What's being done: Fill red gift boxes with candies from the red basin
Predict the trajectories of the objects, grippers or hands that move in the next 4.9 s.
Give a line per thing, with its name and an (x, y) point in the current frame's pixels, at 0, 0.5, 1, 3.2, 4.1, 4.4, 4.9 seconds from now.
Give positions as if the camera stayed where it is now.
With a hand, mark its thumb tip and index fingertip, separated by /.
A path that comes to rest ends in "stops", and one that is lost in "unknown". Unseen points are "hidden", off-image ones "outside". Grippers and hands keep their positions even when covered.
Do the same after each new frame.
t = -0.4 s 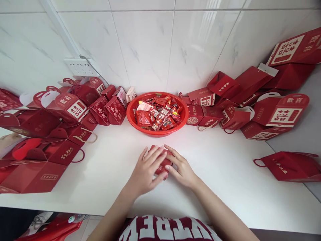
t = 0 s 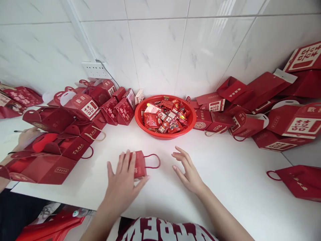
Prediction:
red gift box with white double-happiness panel: (136, 165) (118, 157) (68, 118) (78, 119) stops
red gift box with rounded flaps and cord: (301, 182) (301, 182) (301, 182) (259, 162) (171, 160) (166, 163) (168, 164)
left hand: (144, 175)/(136, 153) (116, 157)/(118, 144) (78, 117)/(57, 104) (169, 166)/(175, 155) (163, 161)/(170, 162) (158, 158)/(161, 169) (159, 163)/(158, 169)
right hand: (175, 167)/(172, 156) (177, 163)/(173, 157) (177, 163)/(172, 158) (300, 177)/(286, 170) (183, 150)/(178, 147) (180, 155)/(176, 152) (181, 158)/(178, 151)

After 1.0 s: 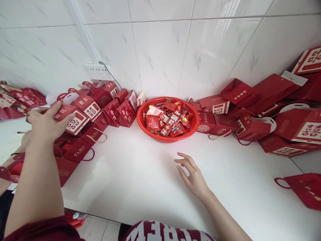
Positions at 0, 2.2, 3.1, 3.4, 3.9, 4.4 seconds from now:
red gift box with white double-happiness panel: (70, 120) (80, 122) stops
red gift box with rounded flaps and cord: (306, 190) (265, 168) (174, 165) (169, 169) (171, 170) (173, 166)
left hand: (80, 119)/(60, 106) (171, 170)/(178, 158) (166, 165)/(173, 167) (161, 163)/(164, 174) (162, 168)/(161, 174) (162, 167)/(167, 154)
right hand: (180, 168)/(175, 162) (315, 187)/(298, 178) (187, 155)/(181, 151) (184, 160)/(179, 156) (184, 162)/(181, 155) (183, 161)/(181, 162)

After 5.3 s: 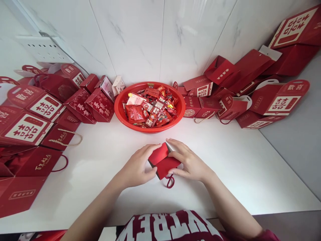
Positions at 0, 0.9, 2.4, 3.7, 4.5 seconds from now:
red gift box with rounded flaps and cord: (165, 161) (158, 170) (159, 151) (153, 148) (153, 149)
left hand: (154, 167)/(162, 146) (152, 152)/(157, 150) (159, 167)/(149, 132) (154, 163)/(150, 135) (154, 163)/(150, 135)
right hand: (168, 174)/(167, 158) (170, 182)/(167, 176) (157, 166)/(169, 131) (151, 107)/(145, 106) (154, 123)/(147, 116)

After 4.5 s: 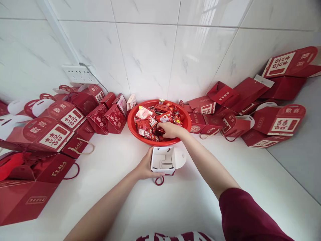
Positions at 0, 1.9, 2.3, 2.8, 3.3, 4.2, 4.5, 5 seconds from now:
red candy packet with gold character: (160, 130) (164, 169) stops
long red and white snack packet: hidden hidden (156, 130) (168, 103) hidden hidden hidden hidden
small red wrapped candy: hidden hidden hidden hidden hidden (156, 134) (167, 148) (160, 162)
right hand: (164, 136)/(157, 130) (179, 135)/(173, 135) (154, 139)/(150, 134) (168, 114)/(170, 107) (153, 127)/(154, 131) (160, 135)/(152, 130) (170, 147)/(163, 142) (172, 141)/(169, 140)

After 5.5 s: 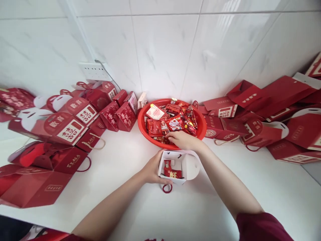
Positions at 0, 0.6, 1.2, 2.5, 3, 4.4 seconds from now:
red gift box with rounded flaps and cord: (173, 167) (174, 169) (175, 169) (176, 179) (176, 175) (179, 189)
red candy with round gold emblem: hidden (161, 136) (187, 131) (175, 176) (175, 176) hidden
left hand: (172, 187)/(170, 151) (171, 191)/(169, 152) (170, 189)/(169, 150) (169, 190)/(171, 163) (171, 178)/(169, 152) (177, 210)/(182, 172)
right hand: (168, 138)/(165, 140) (162, 140)/(164, 141) (187, 138)/(193, 144) (186, 209)/(184, 168) (190, 199)/(191, 165) (188, 194)/(179, 168)

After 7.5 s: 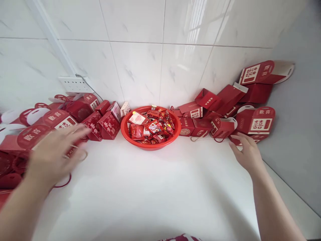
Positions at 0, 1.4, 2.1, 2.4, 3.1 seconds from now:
tapered red gift box with red interior: (208, 100) (211, 99) (161, 175) (161, 174) (157, 175)
left hand: (85, 145)/(88, 130) (159, 177)/(166, 165) (159, 194)/(152, 153) (158, 198)/(155, 156) (149, 179)/(156, 158)
right hand: (230, 142)/(230, 136) (206, 105)/(205, 105) (174, 189)/(169, 183) (164, 177)/(164, 176) (172, 171)/(166, 161)

